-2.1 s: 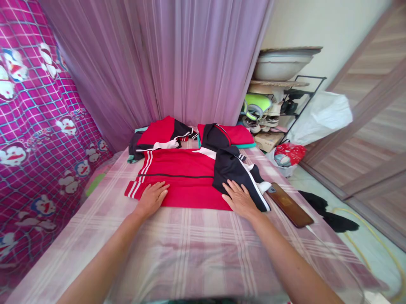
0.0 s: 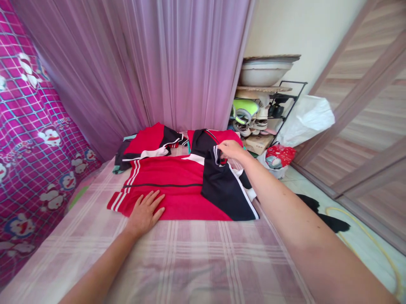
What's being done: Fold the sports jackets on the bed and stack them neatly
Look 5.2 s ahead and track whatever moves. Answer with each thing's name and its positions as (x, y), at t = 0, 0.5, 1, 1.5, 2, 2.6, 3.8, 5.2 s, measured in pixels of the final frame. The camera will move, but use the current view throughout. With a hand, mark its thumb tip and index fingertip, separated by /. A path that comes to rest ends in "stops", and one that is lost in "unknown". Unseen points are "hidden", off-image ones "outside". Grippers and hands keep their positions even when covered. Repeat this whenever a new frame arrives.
left hand: (162, 207)/(164, 196) (159, 193)/(150, 184) (143, 181)/(144, 171) (133, 198)/(137, 191) (168, 201)/(167, 189) (166, 201)/(162, 189) (116, 221)/(129, 213) (155, 212)/(155, 198)
right hand: (218, 148)/(216, 152) (188, 163)/(186, 166) (244, 201)/(240, 189) (243, 211)/(231, 204) (169, 197)/(171, 186) (218, 200)/(216, 190) (247, 220)/(233, 215) (218, 202)/(215, 196)

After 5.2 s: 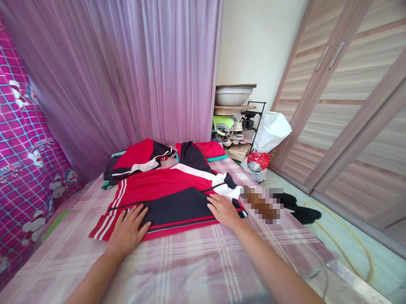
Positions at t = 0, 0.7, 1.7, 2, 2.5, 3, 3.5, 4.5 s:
left hand: (148, 222)/(147, 208) (148, 222)/(148, 209) (149, 221)/(149, 209) (150, 221)/(149, 209) (145, 219)/(146, 211) (191, 191)/(192, 186) (197, 186)/(197, 187) (194, 187)/(194, 183)
right hand: (208, 203)/(206, 198) (239, 188)/(234, 187) (217, 198)/(214, 194) (217, 202)/(216, 196) (222, 203)/(223, 206) (231, 207)/(231, 209) (235, 211)/(235, 211) (239, 202)/(236, 206)

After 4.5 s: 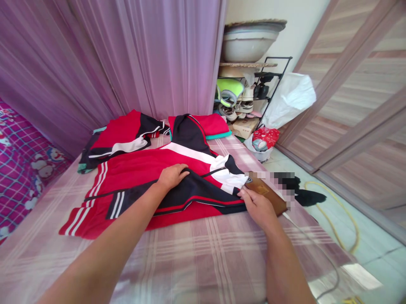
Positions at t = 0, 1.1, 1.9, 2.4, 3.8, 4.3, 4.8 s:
left hand: (188, 172)/(189, 167) (150, 182)/(148, 176) (139, 186)/(135, 179) (158, 189)/(160, 180) (131, 210)/(132, 194) (134, 210)/(135, 195) (135, 210)/(136, 195)
right hand: (240, 192)/(236, 195) (237, 191)/(235, 188) (244, 188)/(240, 189) (236, 192)/(235, 194) (209, 197)/(208, 186) (155, 198)/(158, 183) (166, 187)/(168, 174)

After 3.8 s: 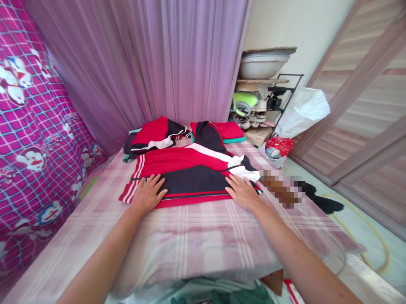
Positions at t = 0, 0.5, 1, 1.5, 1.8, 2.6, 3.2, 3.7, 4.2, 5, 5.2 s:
red, navy and white zip-up sports jacket: (190, 176) (189, 175) (191, 176) (191, 176) (191, 177) (190, 177) (191, 179) (189, 184) (191, 181) (188, 185) (191, 182)
left hand: (165, 190)/(164, 180) (167, 190)/(166, 181) (168, 191)/(167, 181) (168, 191)/(167, 180) (168, 191)/(167, 181) (162, 181)/(163, 179) (148, 156)/(151, 155) (151, 155)/(152, 154) (144, 166)/(148, 162) (144, 174)/(152, 171) (146, 171)/(151, 168)
right hand: (227, 187)/(226, 179) (184, 182)/(184, 173) (193, 175)/(193, 166) (199, 179)/(198, 170) (213, 183)/(211, 175) (222, 181)/(220, 179) (222, 140)/(221, 137) (216, 134)/(217, 133) (230, 155)/(231, 157) (219, 144)/(218, 145) (214, 148)/(212, 148)

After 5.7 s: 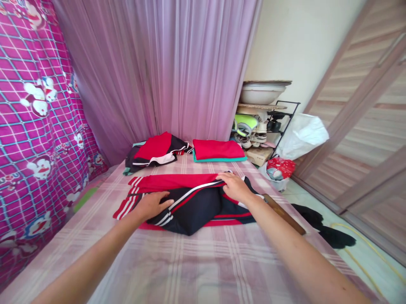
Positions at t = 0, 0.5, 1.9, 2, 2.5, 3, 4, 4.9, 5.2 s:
left hand: (172, 200)/(170, 195) (162, 214)/(161, 214) (149, 178)/(148, 178) (149, 178)/(149, 177) (149, 174)/(145, 176) (165, 183)/(165, 177) (170, 189)/(168, 180) stops
right hand: (225, 187)/(214, 181) (233, 190)/(229, 192) (225, 182)/(225, 182) (225, 184)/(225, 181) (224, 180)/(228, 179) (198, 182)/(195, 177) (198, 193)/(198, 185) (232, 173)/(233, 174) (235, 174)/(232, 173)

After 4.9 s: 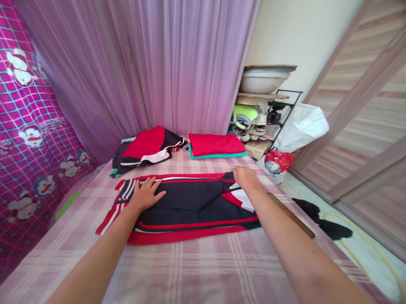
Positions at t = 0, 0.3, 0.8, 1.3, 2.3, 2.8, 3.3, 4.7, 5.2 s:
left hand: (164, 191)/(162, 180) (164, 191)/(161, 180) (164, 191)/(161, 179) (164, 191)/(161, 179) (164, 191)/(161, 179) (165, 190)/(162, 179) (164, 190)/(161, 179) (127, 185)/(123, 195) (132, 190)/(123, 193)
right hand: (233, 171)/(234, 172) (236, 171)/(232, 170) (239, 170)/(237, 168) (233, 166)/(232, 162) (235, 171)/(235, 170) (234, 168)/(237, 169) (245, 174)/(246, 173) (116, 246)/(126, 228) (115, 240)/(120, 228)

